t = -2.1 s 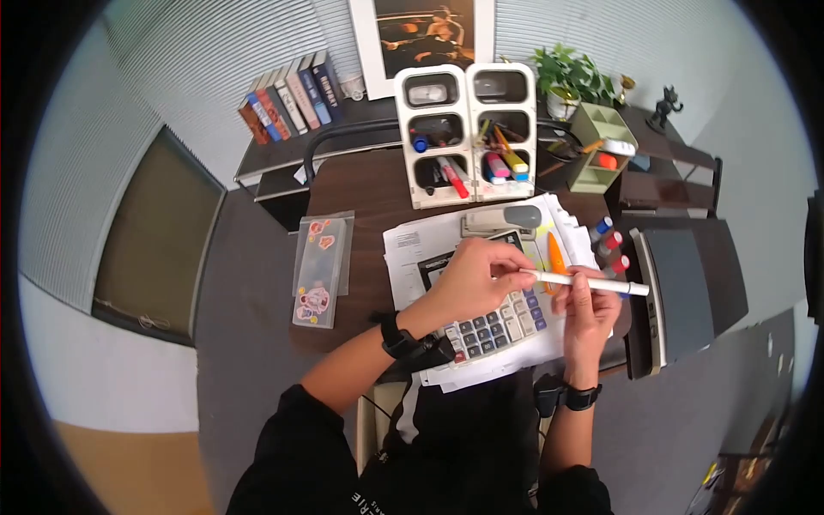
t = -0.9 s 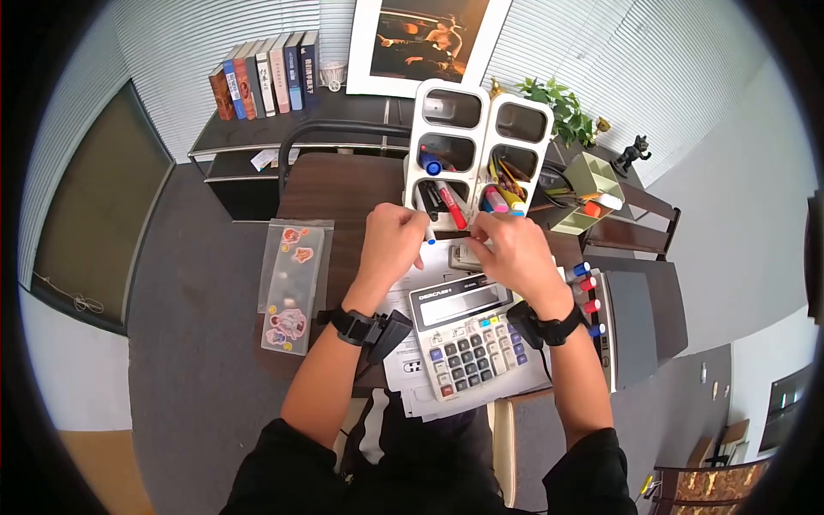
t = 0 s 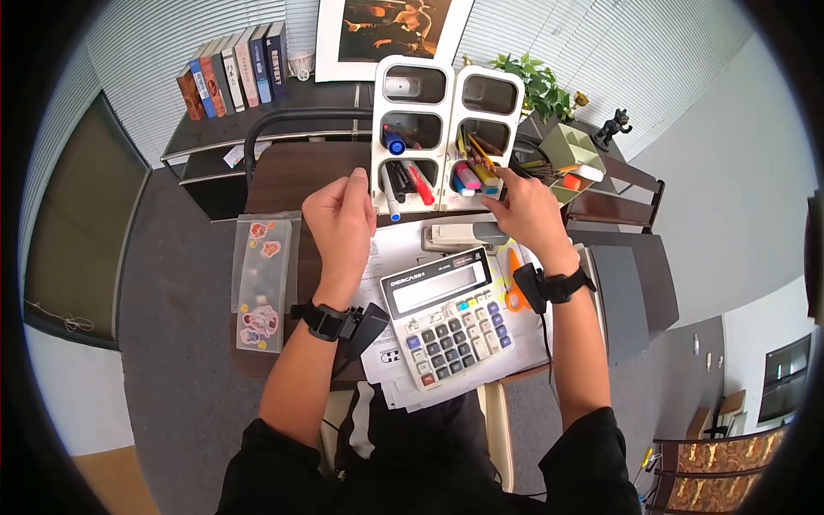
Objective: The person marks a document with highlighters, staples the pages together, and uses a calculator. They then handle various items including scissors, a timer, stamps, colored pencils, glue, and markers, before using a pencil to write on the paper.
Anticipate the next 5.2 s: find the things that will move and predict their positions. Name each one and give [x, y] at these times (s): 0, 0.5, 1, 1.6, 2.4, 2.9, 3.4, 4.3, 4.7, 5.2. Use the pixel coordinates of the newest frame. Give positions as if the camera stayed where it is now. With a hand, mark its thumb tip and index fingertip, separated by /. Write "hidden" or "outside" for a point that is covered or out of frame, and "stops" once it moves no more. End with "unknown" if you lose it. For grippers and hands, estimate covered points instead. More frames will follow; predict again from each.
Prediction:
dark pencil with silver end: hidden hidden hidden hidden hidden [531, 180] [533, 180] [528, 205] [532, 227] [582, 313]
right hand: [490, 200]/[498, 176] [493, 188]/[499, 183] [508, 174]/[510, 160] [482, 171]/[487, 152] [566, 163]/[570, 158] [562, 192]/[565, 184] [561, 178]/[565, 173] [605, 191]/[592, 182] [539, 229]/[525, 223] [570, 309]/[557, 308]

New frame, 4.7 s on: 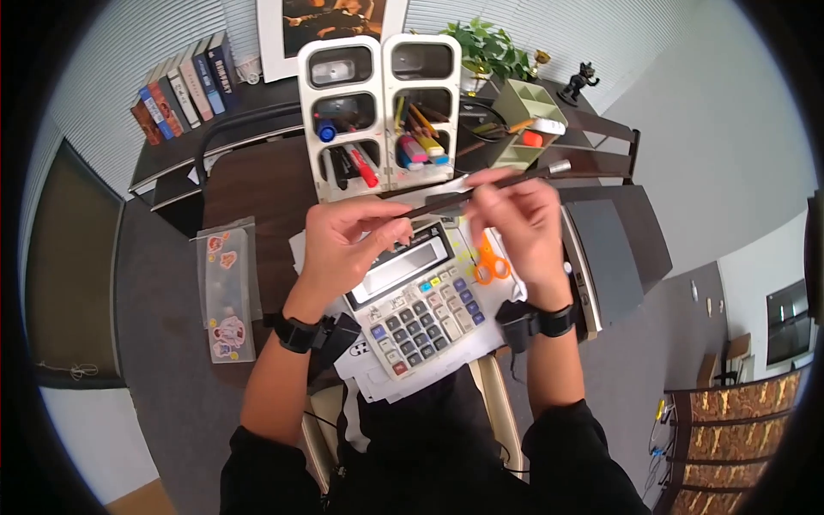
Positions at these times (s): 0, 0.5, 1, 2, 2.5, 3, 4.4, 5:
dark pencil with silver end: [479, 192] [558, 278] [554, 289] [545, 286] stops
large grey desk calculator: [412, 299] [412, 299] [414, 295] [396, 287] stops
left hand: [402, 226]/[408, 210] [390, 232]/[379, 228] [384, 260]/[382, 250] [388, 228]/[361, 242] [388, 229]/[358, 244] [385, 230]/[357, 237] unknown
right hand: [484, 193]/[469, 189] [544, 274]/[530, 275] [508, 287]/[517, 281] [503, 286]/[506, 284] [498, 286]/[501, 286] [490, 288]/[495, 286] [504, 289]/[506, 280] [499, 289]/[502, 288]

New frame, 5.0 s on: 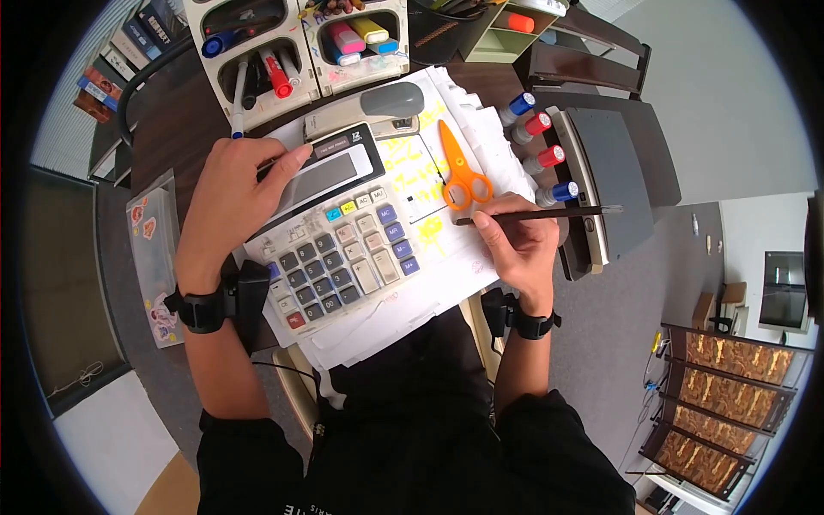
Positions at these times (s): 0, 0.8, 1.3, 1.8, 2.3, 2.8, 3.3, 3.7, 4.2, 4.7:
dark pencil with silver end: [539, 214] [537, 216] [537, 216] [537, 219] [545, 214] [564, 208] [562, 198] [558, 196] stops
left hand: [305, 148]/[267, 179] [305, 153]/[278, 166] [305, 149]/[272, 173] [307, 149]/[276, 169] [304, 153]/[277, 165] [304, 152]/[270, 168] stops
right hand: [472, 218]/[477, 216] [474, 213]/[478, 213] [473, 220]/[476, 216] [472, 222]/[475, 220] [483, 207]/[486, 212] [516, 202]/[512, 204] [522, 202]/[518, 205] [517, 202]/[514, 211] [503, 205]/[510, 216] [503, 205]/[509, 217]

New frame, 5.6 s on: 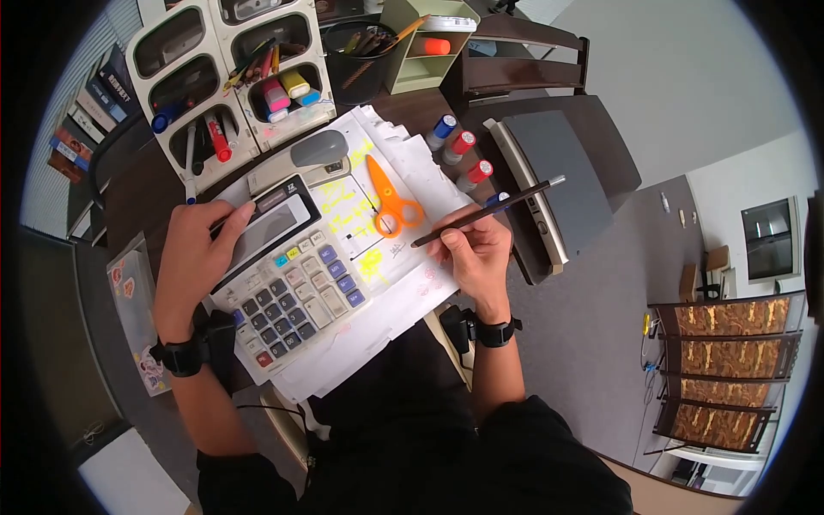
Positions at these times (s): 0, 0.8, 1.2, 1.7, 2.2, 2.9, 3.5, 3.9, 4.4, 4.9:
dark pencil with silver end: [489, 210] [478, 208] [511, 227] [509, 227] [508, 227] [508, 226] [509, 226] [510, 238] [504, 242] [500, 249]
left hand: [250, 207]/[228, 223] [250, 206]/[231, 223] [242, 213]/[228, 220] [242, 215]/[225, 222] [241, 213]/[224, 221] [243, 216]/[226, 223] [241, 214]/[225, 220] [241, 215]/[225, 221] [248, 212]/[222, 238] [216, 192]/[220, 197]
right hand: [438, 229]/[439, 228] [424, 234]/[435, 245] [454, 225]/[459, 221] [450, 225]/[454, 220] [449, 224]/[454, 222] [450, 225]/[453, 223] [449, 225]/[453, 224] [461, 223]/[461, 209] [456, 225]/[455, 211] [451, 227]/[450, 215]

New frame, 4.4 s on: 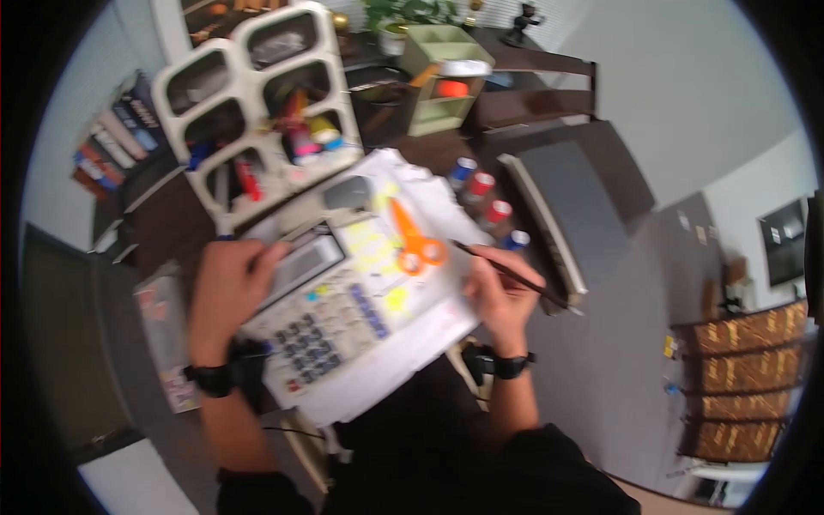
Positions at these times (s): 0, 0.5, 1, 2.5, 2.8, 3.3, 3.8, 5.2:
yellow pencil: [297, 109] [297, 109] [297, 109] [288, 112] [303, 138] [301, 142] [282, 120] [284, 101]
left hand: [281, 249]/[256, 271] [253, 232]/[256, 236] [291, 150]/[295, 110] [127, 119]/[174, 36] [185, 155]/[215, 50] [195, 163]/[220, 68] [181, 137]/[204, 61] [274, 268]/[263, 253]

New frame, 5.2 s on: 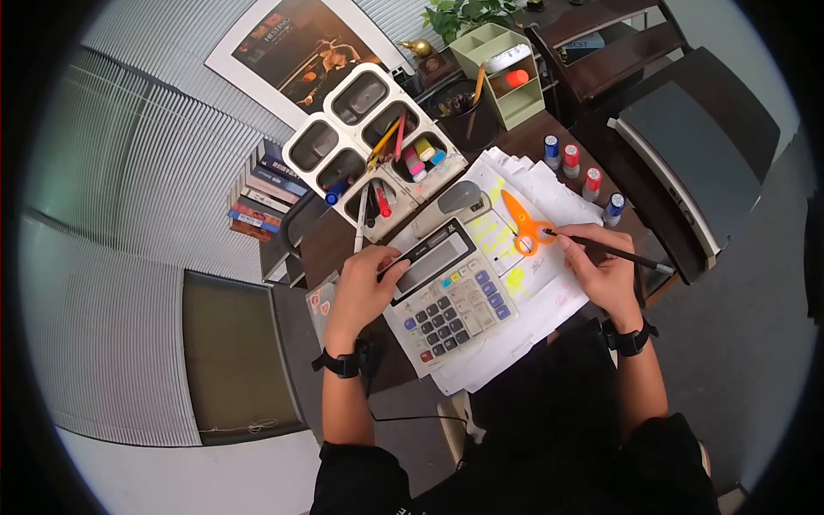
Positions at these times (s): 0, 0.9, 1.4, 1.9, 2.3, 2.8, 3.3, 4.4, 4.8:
dark pencil with silver end: [609, 250] [604, 247] [607, 247] [608, 246] [607, 244] [596, 262] [572, 290] [540, 253] [510, 221]
large grey desk calculator: [447, 294] [350, 323] [314, 252] [328, 237] [335, 236] [328, 240] stops
left hand: [405, 264]/[397, 254] [294, 292]/[301, 297] [272, 241]/[280, 250] [291, 208]/[295, 215] [303, 216]/[302, 220] [289, 241]/[287, 236] [453, 328]/[460, 260] [443, 263]/[447, 252] [442, 269]/[449, 252]
right hand: [562, 242]/[557, 232] [559, 240]/[556, 232] [561, 240]/[557, 232] [561, 238]/[558, 231] [560, 237]/[557, 230] [574, 251]/[557, 253] [546, 263]/[530, 256] [522, 251]/[509, 237] [491, 228]/[485, 242]

